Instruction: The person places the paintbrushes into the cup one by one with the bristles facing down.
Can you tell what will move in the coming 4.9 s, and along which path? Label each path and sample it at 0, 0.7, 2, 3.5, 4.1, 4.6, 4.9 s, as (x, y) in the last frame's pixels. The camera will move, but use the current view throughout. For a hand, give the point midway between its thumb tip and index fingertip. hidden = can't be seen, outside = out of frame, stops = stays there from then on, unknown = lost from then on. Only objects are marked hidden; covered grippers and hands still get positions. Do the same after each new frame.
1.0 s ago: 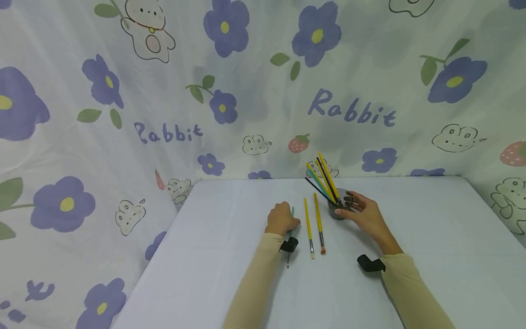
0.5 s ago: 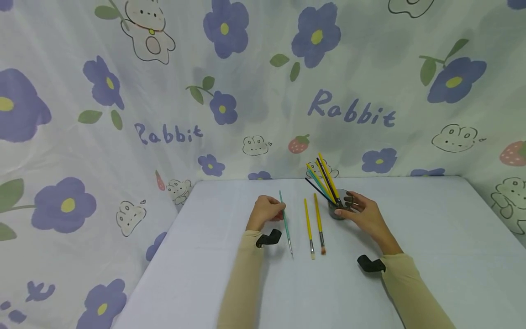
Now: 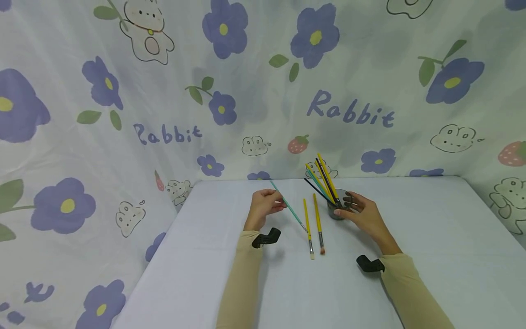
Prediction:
thin teal paintbrush: (291, 209) (301, 194) (319, 186) (322, 191) stops
left hand: (273, 197) (283, 187) (305, 180) (283, 192) (293, 208) (298, 218) (293, 220)

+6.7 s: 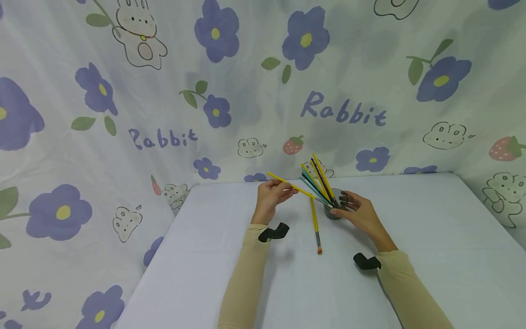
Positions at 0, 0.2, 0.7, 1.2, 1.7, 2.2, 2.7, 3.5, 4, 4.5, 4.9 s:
yellow paintbrush with white bristles: (298, 190) (302, 186) (309, 184) (312, 183) (317, 184) (318, 189) stops
yellow paintbrush with brown bristles: (316, 224) (316, 224) (316, 224) (316, 224) (316, 224) (316, 224) (316, 224) (316, 224) (316, 223) (307, 227) (302, 226)
left hand: (281, 183) (284, 181) (292, 177) (298, 177) (303, 178) (298, 180) (286, 188) (299, 205) (306, 212) (300, 217) (295, 219)

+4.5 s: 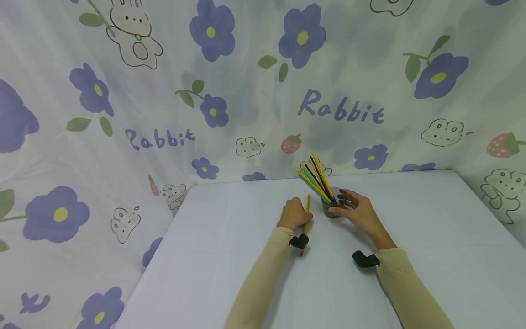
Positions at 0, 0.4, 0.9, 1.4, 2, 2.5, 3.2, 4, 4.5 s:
yellow paintbrush with brown bristles: (306, 226) (301, 225) (293, 214) (291, 199) (296, 189) (300, 182) (309, 180) (319, 184) (318, 189)
left hand: (298, 216) (293, 218) (280, 204) (276, 192) (281, 184) (286, 179) (297, 174) (305, 178) (295, 178)

